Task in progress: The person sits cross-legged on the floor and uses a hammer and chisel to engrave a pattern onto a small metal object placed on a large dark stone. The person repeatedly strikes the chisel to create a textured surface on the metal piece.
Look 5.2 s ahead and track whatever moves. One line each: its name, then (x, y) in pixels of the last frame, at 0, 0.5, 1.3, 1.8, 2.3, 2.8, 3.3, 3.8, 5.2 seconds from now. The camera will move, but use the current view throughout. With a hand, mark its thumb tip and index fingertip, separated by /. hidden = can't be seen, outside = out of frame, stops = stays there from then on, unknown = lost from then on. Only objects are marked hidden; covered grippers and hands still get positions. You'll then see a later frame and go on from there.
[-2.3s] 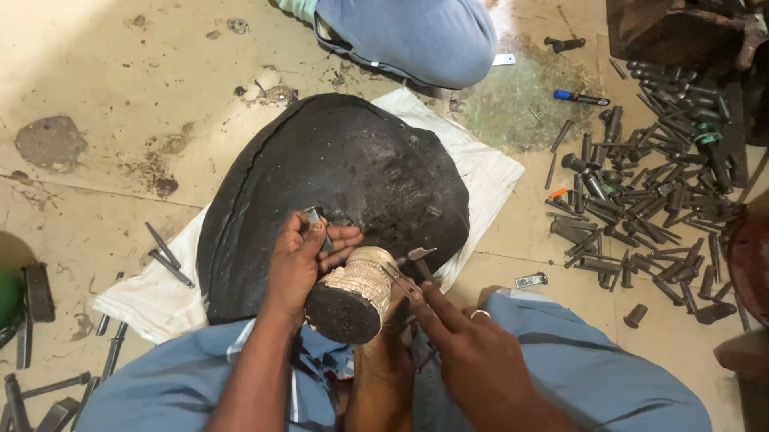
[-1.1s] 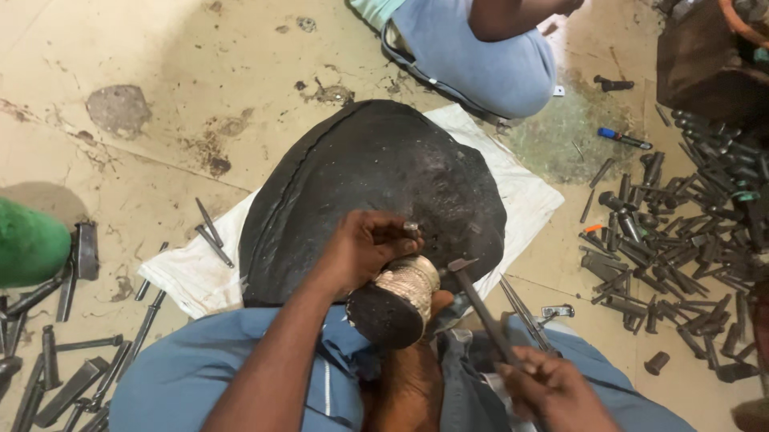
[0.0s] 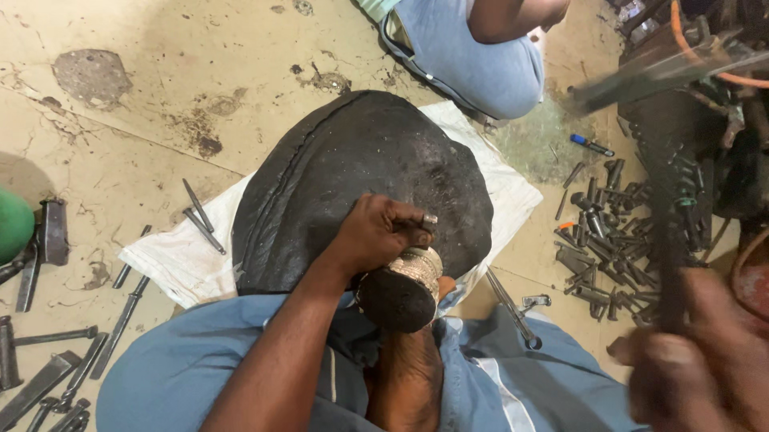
dark-handled metal hammer: (668, 210) (532, 266) (751, 243) (750, 290) (543, 285) (537, 347) (499, 351) (518, 302) hidden
small steel chisel: (428, 226) (426, 228) (422, 232) (423, 236) (425, 238) (408, 213) (403, 229) (396, 234) (403, 233)
left hand: (424, 239)/(428, 225) (422, 239)/(427, 227) (418, 243)/(424, 229) (418, 245)/(426, 232) (420, 247)/(427, 234) (405, 216)/(418, 202) (399, 234)/(407, 230) (393, 240)/(399, 234) (398, 241)/(407, 235)
right hand: (656, 334)/(655, 308) (573, 346)/(569, 294) (644, 365)/(664, 318) (627, 379)/(639, 342) (561, 382)/(571, 338) (535, 426)/(543, 392) (487, 419)/(498, 390) (526, 391)/(525, 345) (615, 377)/(632, 333)

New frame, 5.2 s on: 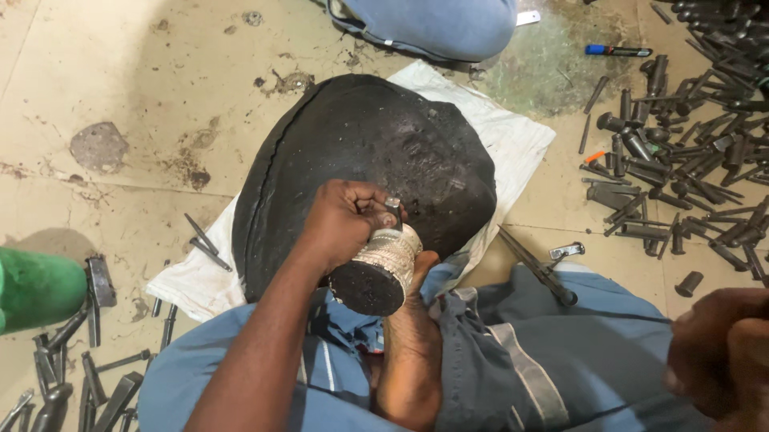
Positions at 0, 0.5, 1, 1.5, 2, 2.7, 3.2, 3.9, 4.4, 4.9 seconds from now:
dark-handled metal hammer: hidden (561, 219) (651, 279) outside (742, 326) (598, 274) (511, 312) (654, 268) (465, 282) (515, 288)
small steel chisel: (394, 211) (401, 208) (401, 215) (404, 217) (407, 218) (411, 225) (412, 212) (409, 224) (410, 225) (417, 229)
left hand: (391, 221)/(399, 213) (397, 215)/(400, 207) (395, 219)/(400, 215) (395, 220)/(404, 214) (391, 224)/(407, 217) (400, 228)/(410, 217) (404, 218)/(417, 211) (391, 229)/(409, 218) (391, 228)/(410, 218) (396, 235)/(415, 224)
right hand: (650, 322)/(670, 268) (588, 327)/(607, 266) (598, 340)/(615, 283) (638, 357)/(657, 321) (612, 367)/(620, 375) (547, 379)/(571, 340) (525, 392)/(531, 344) (548, 364)/(568, 310) (498, 350)/(511, 303) (517, 366)/(532, 322)

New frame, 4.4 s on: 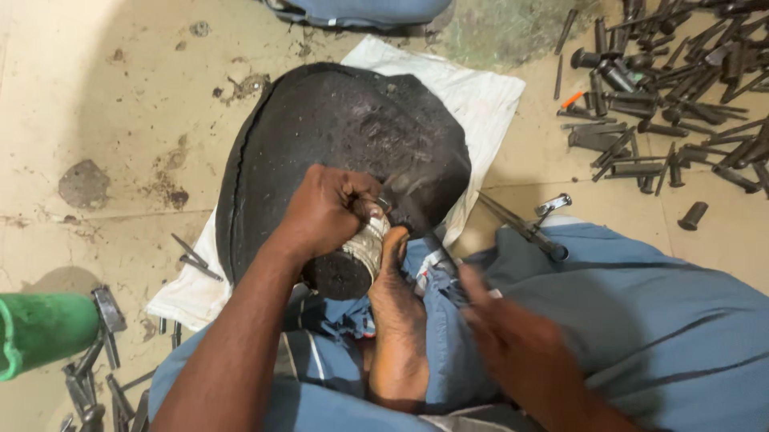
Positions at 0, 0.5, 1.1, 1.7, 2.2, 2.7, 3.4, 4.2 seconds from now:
dark-handled metal hammer: (437, 252) (497, 249) (465, 264) (463, 270) (462, 276) (513, 256) (630, 174) (465, 242)
small steel chisel: (382, 204) (389, 206) (393, 212) (398, 217) (367, 200) (337, 182) (373, 194) (383, 199)
left hand: (364, 210)/(380, 196) (369, 216)/(386, 202) (373, 218)/(384, 206) (378, 222)/(385, 214) (383, 231)/(393, 218) (328, 175)/(328, 169) (368, 203)/(370, 196) (377, 209)/(380, 197)
right hand: (479, 314)/(485, 265) (508, 326)/(519, 280) (486, 330)/(494, 288) (482, 340)/(494, 300) (490, 348)/(506, 311) (514, 333)/(526, 287) (553, 246)/(558, 185) (521, 295)/(525, 257)

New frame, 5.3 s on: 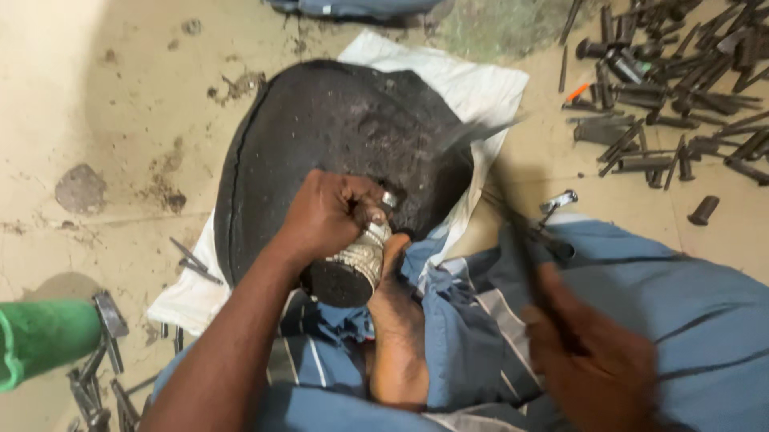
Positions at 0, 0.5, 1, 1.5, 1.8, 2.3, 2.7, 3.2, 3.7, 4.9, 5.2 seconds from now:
dark-handled metal hammer: (519, 240) (466, 269) (559, 274) (512, 241) (442, 255) (591, 266) (452, 271) (499, 254) (399, 187) (542, 179) (537, 162)
small steel chisel: (388, 203) (395, 211) (378, 193) (380, 208) (385, 210) (393, 213) (396, 214) (210, 232) (284, 240) (349, 194) (371, 200)
left hand: (374, 213)/(380, 200) (380, 220)/(387, 206) (374, 202)/(378, 190) (363, 216)/(372, 205) (370, 218)/(372, 209) (371, 221)/(380, 207) (376, 221)/(382, 209) (226, 220)/(230, 218) (291, 240)/(301, 234) (359, 199)/(357, 193) (377, 208)/(377, 200)
right hand: (529, 320)/(545, 277) (497, 343)/(506, 312) (527, 344)/(561, 300) (530, 319)/(543, 262) (518, 322)/(522, 282) (495, 338)/(509, 290) (482, 338)/(488, 301) (484, 313)/(492, 291) (388, 272)/(405, 241) (605, 233)/(594, 198) (619, 199)/(592, 156)

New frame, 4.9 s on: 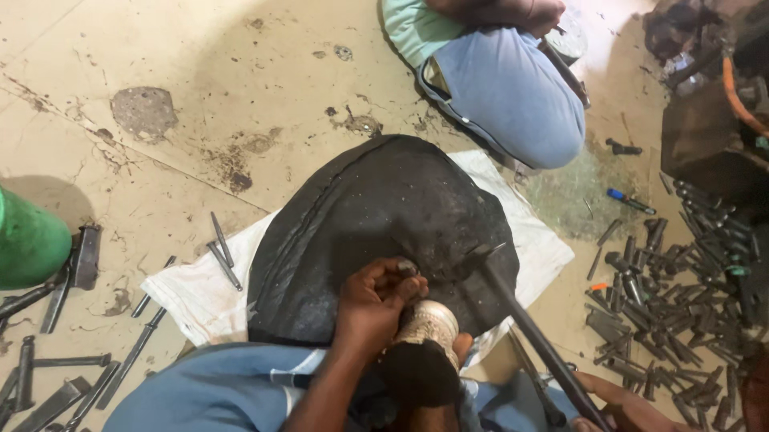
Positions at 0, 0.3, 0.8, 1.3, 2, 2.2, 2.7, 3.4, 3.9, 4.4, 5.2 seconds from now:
dark-handled metal hammer: (535, 336) (550, 324) (540, 316) (550, 294) (562, 263) (577, 266) (615, 274) (564, 321) (563, 350) (537, 358) outside
small steel chisel: (406, 270) (425, 288) (430, 285) (431, 286) (427, 292) (427, 292) (435, 290) (432, 289) (433, 284) (423, 279) (401, 279)
left hand: (414, 280)/(412, 272) (429, 297)/(430, 290) (436, 295)/(434, 295) (436, 296)/(433, 297) (434, 299)/(433, 300) (434, 300)/(429, 303) (439, 298)/(436, 297) (437, 299)/(435, 297) (440, 291)/(436, 289) (426, 292)/(426, 279) (404, 290)/(409, 278)
right hand: (573, 412)/(570, 376) (607, 394)/(602, 347) (615, 401)/(605, 352) (661, 360)/(664, 308) (659, 352)/(652, 307) (662, 368)/(653, 322) (709, 383)/(705, 329) (658, 393)/(660, 340) (639, 422)/(640, 372) outside/(584, 401) (615, 389)/(620, 336)

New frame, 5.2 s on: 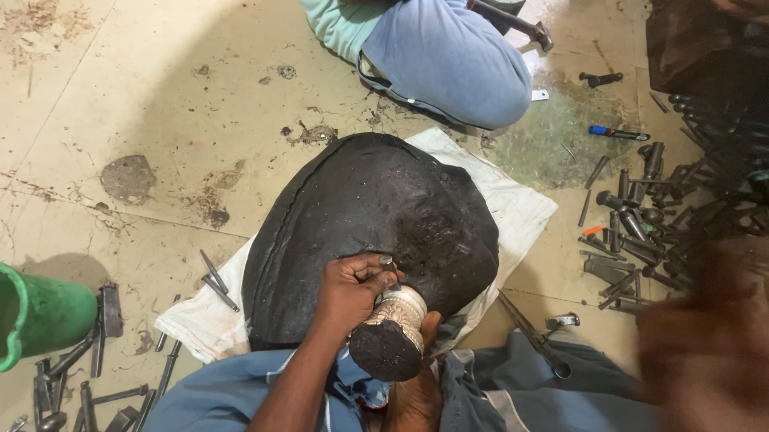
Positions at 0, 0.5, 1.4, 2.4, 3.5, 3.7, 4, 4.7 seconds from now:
dark-handled metal hammer: (721, 156) (667, 144) (534, 298) (457, 303) (611, 257) (683, 236) (618, 276) (496, 333)
small steel chisel: (387, 266) (388, 269) (397, 265) (395, 266) (400, 268) (399, 269) (403, 271) (406, 274)
right hand: (591, 331)/(592, 278) (671, 316)/(677, 264) (581, 396)/(582, 333) (525, 389)/(514, 329) (655, 384)/(646, 356) (538, 393)/(529, 355) (597, 409)/(623, 354) (529, 415)/(536, 368)

